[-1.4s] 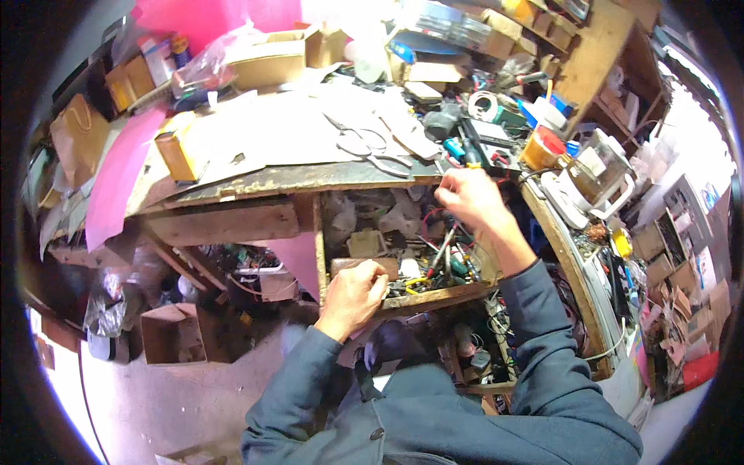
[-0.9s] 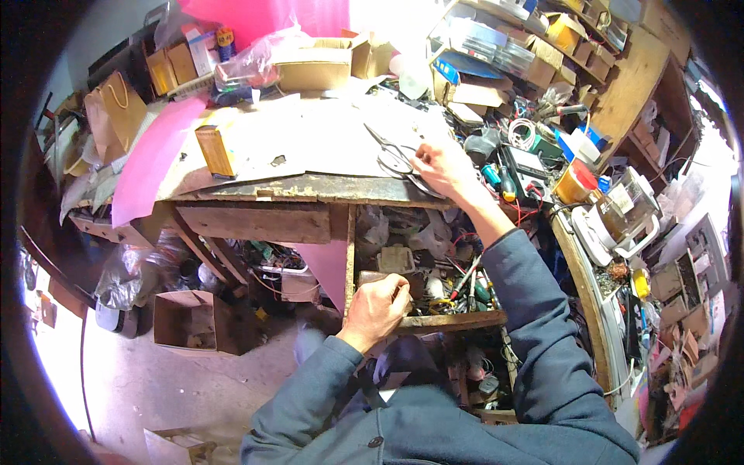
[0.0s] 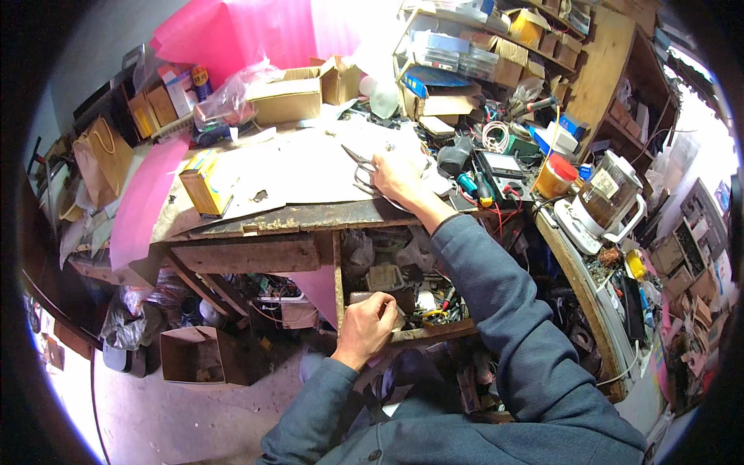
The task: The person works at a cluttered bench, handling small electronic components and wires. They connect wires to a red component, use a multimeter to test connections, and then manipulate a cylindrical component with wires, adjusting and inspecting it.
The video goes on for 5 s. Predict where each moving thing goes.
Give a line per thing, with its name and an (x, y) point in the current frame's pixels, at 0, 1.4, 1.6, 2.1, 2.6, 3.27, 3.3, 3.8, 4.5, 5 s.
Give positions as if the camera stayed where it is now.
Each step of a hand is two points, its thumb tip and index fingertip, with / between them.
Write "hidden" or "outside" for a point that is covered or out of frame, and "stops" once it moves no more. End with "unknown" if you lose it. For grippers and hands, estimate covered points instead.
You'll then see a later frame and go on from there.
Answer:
flat grey oblong stone: hidden (409, 198) (413, 242) (409, 246) (404, 254) (409, 267) (404, 265) (406, 285) hidden hidden
brown rectangular block: (372, 298) hidden hidden (397, 274) (390, 276) stops
left hand: (394, 304)/(391, 303) (363, 299)/(366, 293) (355, 296)/(360, 289) (368, 284)/(372, 279) (380, 312)/(377, 308) (397, 311)/(393, 310) (396, 312)/(393, 310) (402, 312)/(399, 310) (371, 267)/(379, 270) (372, 279)/(372, 273)
right hand: (378, 170)/(379, 168) (457, 211)/(449, 196) (445, 250)/(438, 236) (438, 256)/(431, 244) (436, 262)/(430, 250) (438, 267)/(431, 255) (437, 267)/(431, 255) (422, 287)/(414, 275) (397, 308)/(387, 278) (383, 315)/(384, 305)

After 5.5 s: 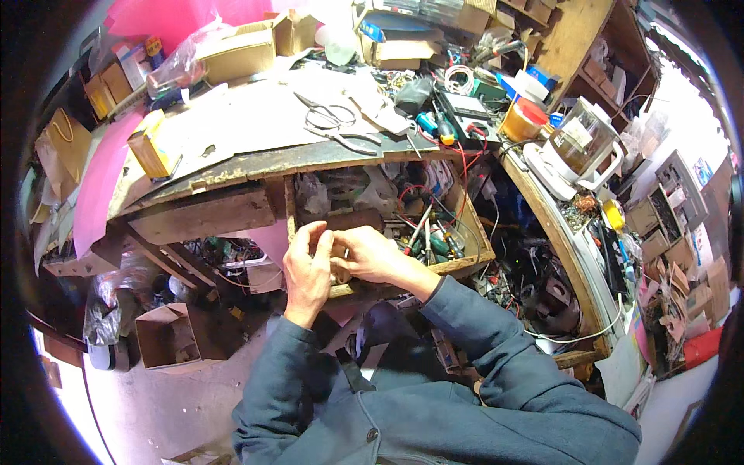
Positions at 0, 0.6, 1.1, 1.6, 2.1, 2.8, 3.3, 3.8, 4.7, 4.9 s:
small white component with blue wires: hidden hidden hidden hidden hidden hidden hidden (340, 111) (323, 225) (321, 230)
white plastic cover: hidden (363, 99) (367, 99) (370, 99) (373, 99) (319, 108) (323, 118) stops
thin brown metal tool: hidden (359, 199) (362, 114) (358, 98) hidden hidden hidden hidden hidden hidden
left hand: (327, 233)/(324, 225) (330, 239)/(328, 232) (340, 243)/(340, 240) (343, 242)/(345, 240) (344, 241)/(346, 242) (344, 243)/(345, 242) (342, 244)/(342, 240) (333, 238)/(337, 236) (326, 234)/(318, 221) (329, 237)/(318, 225)
right hand: (330, 262)/(330, 247) (371, 206)/(372, 197) (382, 130)/(386, 130) (363, 94)/(371, 90) (365, 92)/(372, 90) (330, 89)/(338, 88) (355, 87)/(359, 85) (349, 114)/(351, 112) (332, 225)/(332, 220) (329, 229)/(328, 228)

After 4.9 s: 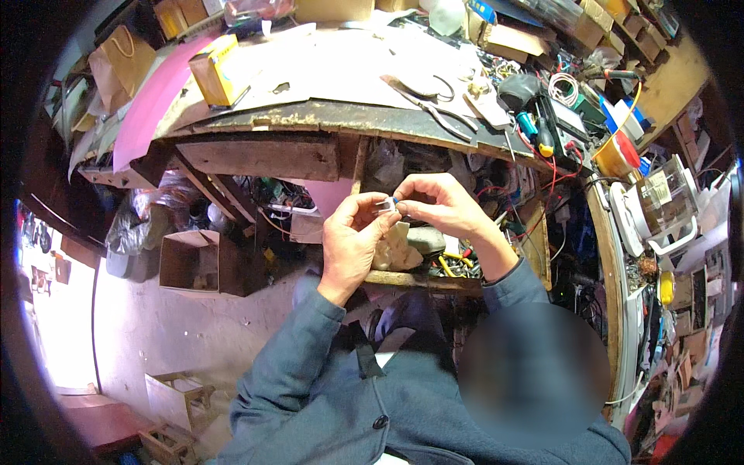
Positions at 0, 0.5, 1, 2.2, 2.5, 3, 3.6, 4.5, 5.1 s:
left hand: (394, 215)/(387, 198) (395, 217)/(387, 200) (394, 216)/(387, 201) (377, 208)/(375, 187) (391, 218)/(381, 191) (389, 214)/(385, 193) (388, 211)/(388, 196) (368, 198)/(382, 189) (372, 201)/(377, 185)
right hand: (398, 207)/(395, 204) (394, 204)/(392, 206) (393, 205)/(389, 206) (399, 195)/(394, 197) (397, 199)/(393, 201) (402, 192)/(400, 192) (403, 187)/(399, 185) (401, 190)/(400, 194) (401, 191)/(400, 194)

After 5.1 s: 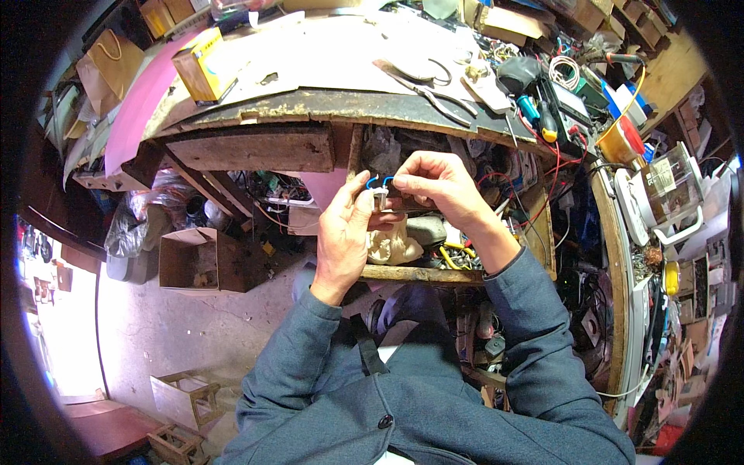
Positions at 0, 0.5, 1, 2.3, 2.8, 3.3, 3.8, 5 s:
small white component with blue wires: (379, 192) (377, 190) (377, 189) (376, 194) (377, 198) (386, 209) (443, 127) (523, 47)
left hand: (368, 193)/(373, 175) (374, 203)/(373, 175) (370, 200)/(374, 175) (374, 200)/(374, 178) (376, 206)/(380, 190) (380, 213)/(388, 192) (394, 212)/(400, 202) (404, 226)/(406, 218)
right hand: (398, 181)/(398, 184) (399, 184)/(398, 186) (397, 191)/(399, 192) (396, 197)/(397, 196) (392, 202)/(376, 177) (394, 197)/(396, 197) (464, 126)/(463, 127) (529, 42)/(527, 39)

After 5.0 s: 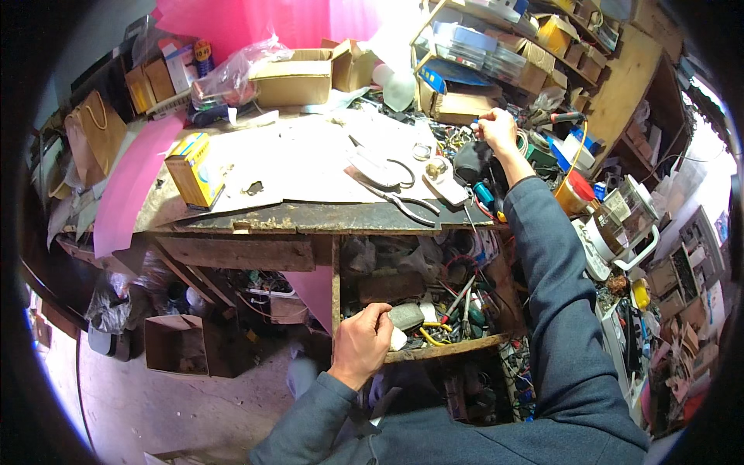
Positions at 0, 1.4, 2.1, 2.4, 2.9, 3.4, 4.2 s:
white housing with metal cylinder: (444, 181) (440, 174) (437, 177) (430, 169) (361, 276) (357, 283) (349, 286)
left hand: (387, 316)/(387, 308) (387, 313)/(387, 307) (386, 314)/(387, 307) (383, 309)/(383, 302) (324, 291)/(336, 267) (329, 290)/(329, 267) (323, 296)/(320, 269)
right hand: (481, 121)/(479, 118) (443, 183)/(461, 179) (443, 180)/(449, 183) (437, 189)/(442, 184) (392, 286)/(388, 280) (380, 301)/(374, 287) (374, 301)/(367, 290)

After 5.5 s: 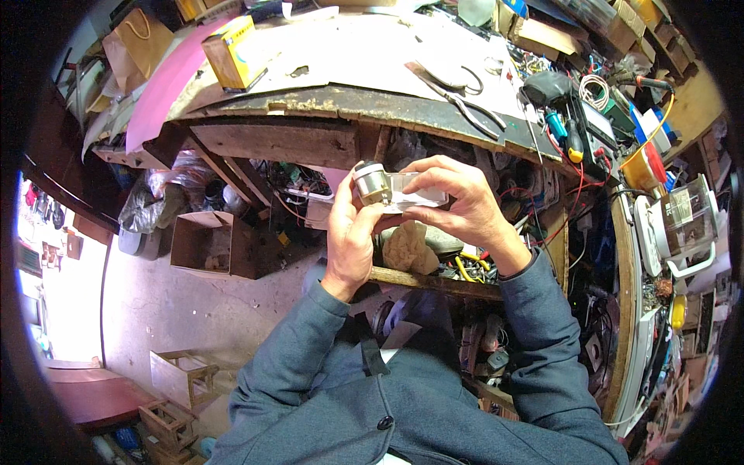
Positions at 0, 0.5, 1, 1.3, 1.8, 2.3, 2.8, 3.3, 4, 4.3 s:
left hand: (378, 202)/(371, 167) (374, 192)/(376, 165) (373, 187)/(381, 168) (357, 186)/(378, 169) (357, 195)/(370, 166) (352, 198)/(363, 165) (355, 197)/(363, 163) stops
right hand: (409, 212)/(412, 190) (408, 209)/(414, 185) (410, 201)/(416, 185) (414, 203)/(416, 186) (406, 227)/(411, 196) (408, 228)/(409, 203) (409, 211)/(411, 194) (411, 211)/(420, 195) (411, 210)/(425, 194) (409, 211)/(429, 190)

